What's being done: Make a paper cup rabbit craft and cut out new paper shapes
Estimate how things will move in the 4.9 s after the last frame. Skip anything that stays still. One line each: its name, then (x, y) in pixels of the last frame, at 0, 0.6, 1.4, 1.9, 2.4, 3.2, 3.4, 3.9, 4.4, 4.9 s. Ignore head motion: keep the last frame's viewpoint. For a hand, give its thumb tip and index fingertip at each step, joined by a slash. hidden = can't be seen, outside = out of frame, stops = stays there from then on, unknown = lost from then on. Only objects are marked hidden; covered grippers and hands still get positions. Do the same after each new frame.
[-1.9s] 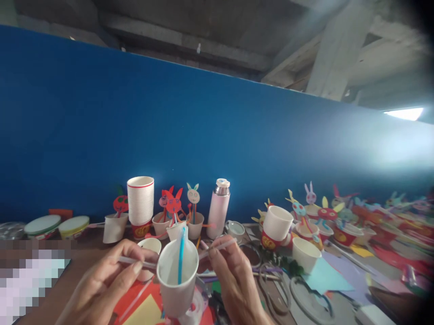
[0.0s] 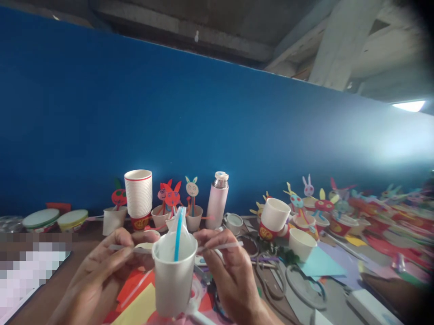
white paper cup with blue and white straws: (174, 275) (174, 291) (174, 312) (178, 305) (181, 296) (185, 306) (185, 308) (183, 319) (177, 317) (175, 314)
left hand: (137, 247)/(128, 251) (148, 254)/(143, 259) (147, 282)/(149, 282) (152, 281)/(152, 282) (167, 279)/(168, 271) (172, 278)/(183, 258) (175, 277)/(185, 259) (178, 274)/(185, 281) (179, 273)/(186, 267) (177, 268)/(181, 268)
right hand: (207, 250)/(205, 254) (201, 261)/(199, 262) (201, 293)/(198, 289) (205, 281)/(199, 273) (198, 259)/(185, 258) (194, 267)/(195, 277) (196, 267)/(200, 279) (197, 275)/(199, 280) (189, 268)/(193, 281) (190, 264)/(189, 280)

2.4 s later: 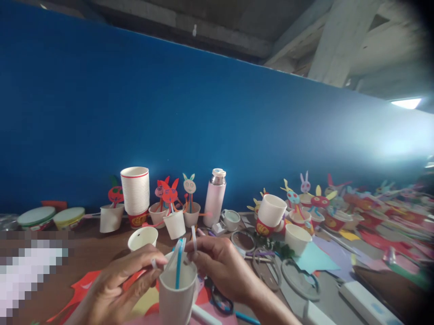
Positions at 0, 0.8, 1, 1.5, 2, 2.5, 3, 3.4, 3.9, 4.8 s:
white paper cup with blue and white straws: (177, 291) (181, 300) (181, 303) (178, 313) (172, 311) (171, 308) (170, 307) (169, 308) (168, 311) (166, 303)
left hand: (163, 274)/(164, 266) (168, 273)/(179, 254) (171, 273)/(182, 255) (174, 270)/(181, 276) (175, 269)/(182, 263) (173, 264)/(177, 264) (173, 259)/(174, 268) (176, 263)/(176, 271) (176, 262)/(168, 279) (175, 267)/(181, 255)
right hand: (194, 255)/(181, 254) (190, 262)/(191, 272) (192, 262)/(196, 274) (193, 270)/(195, 275) (185, 263)/(189, 276) (186, 259)/(185, 275) (185, 259)/(185, 274) (182, 262)/(182, 274) (184, 263)/(181, 274) (185, 259)/(184, 272)

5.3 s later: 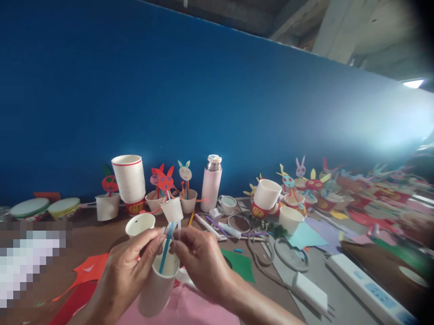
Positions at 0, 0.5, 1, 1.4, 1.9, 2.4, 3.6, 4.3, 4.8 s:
white paper cup with blue and white straws: (159, 283) (167, 266) (162, 266) (160, 277) (153, 281) (158, 288) (167, 284) (170, 288) (171, 289)
left hand: (165, 241)/(166, 236) (162, 236)/(163, 233) (157, 236)/(159, 231) (157, 235)/(160, 232) (148, 238)/(152, 232) (153, 242)/(157, 234) (159, 241)/(164, 235) (163, 244)/(166, 237) (165, 242)/(166, 237)
right hand: (177, 244)/(171, 253) (183, 231)/(172, 241) (181, 232)/(174, 234) (177, 241)/(170, 241) (176, 248)/(173, 255) (174, 268)/(164, 253) (174, 245)/(173, 254) (176, 254)/(182, 252) (176, 251)/(184, 251)

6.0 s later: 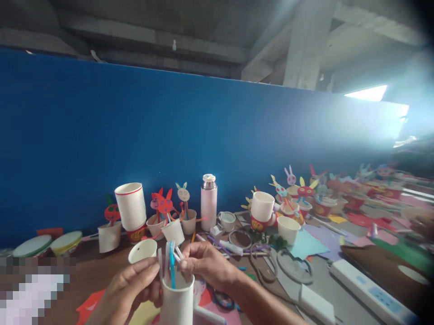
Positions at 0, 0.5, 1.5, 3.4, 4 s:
white paper cup with blue and white straws: (178, 298) (179, 305) (178, 310) stops
left hand: (164, 265)/(168, 275) (169, 277)/(176, 271) (167, 286)/(177, 279) (167, 285)/(172, 299) (166, 280)/(173, 297)
right hand: (180, 264)/(183, 267) (184, 271)/(184, 273) (187, 277)/(185, 277) (185, 280)/(184, 294) (186, 272)/(183, 285)

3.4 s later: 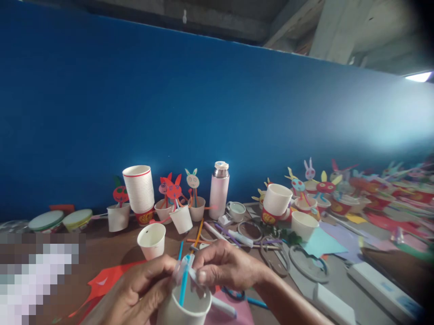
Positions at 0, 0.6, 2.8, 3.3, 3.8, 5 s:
right hand: (201, 277)/(198, 289) (199, 265)/(194, 277) (210, 282)/(211, 292) (200, 261)/(201, 276) (194, 253)/(190, 271) (191, 250)/(186, 269)

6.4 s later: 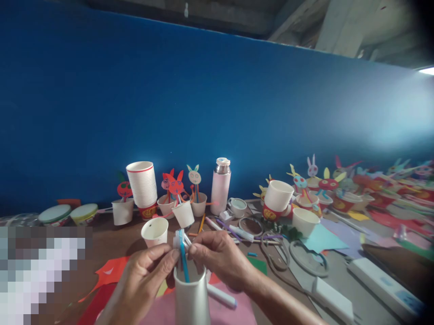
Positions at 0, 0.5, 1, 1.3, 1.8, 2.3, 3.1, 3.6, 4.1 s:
white paper cup with blue and white straws: (191, 292) (189, 294) (182, 298) (178, 299) (177, 290) (185, 290) (191, 287) (190, 284) (186, 271)
left hand: (185, 251)/(189, 258) (182, 250)/(185, 262) (181, 248)/(183, 256) (181, 247)/(185, 249) (177, 245)/(175, 255) (184, 251)/(184, 260) (192, 254)/(194, 257) (191, 249)/(191, 257) (178, 237)/(175, 244)
right hand: (189, 248)/(189, 262) (188, 247)/(190, 262) (183, 253)/(186, 271) (180, 256)/(179, 274) (186, 244)/(183, 252) (191, 262)/(195, 256) (207, 265)/(206, 274) (205, 260)/(204, 269) (192, 247)/(193, 256)

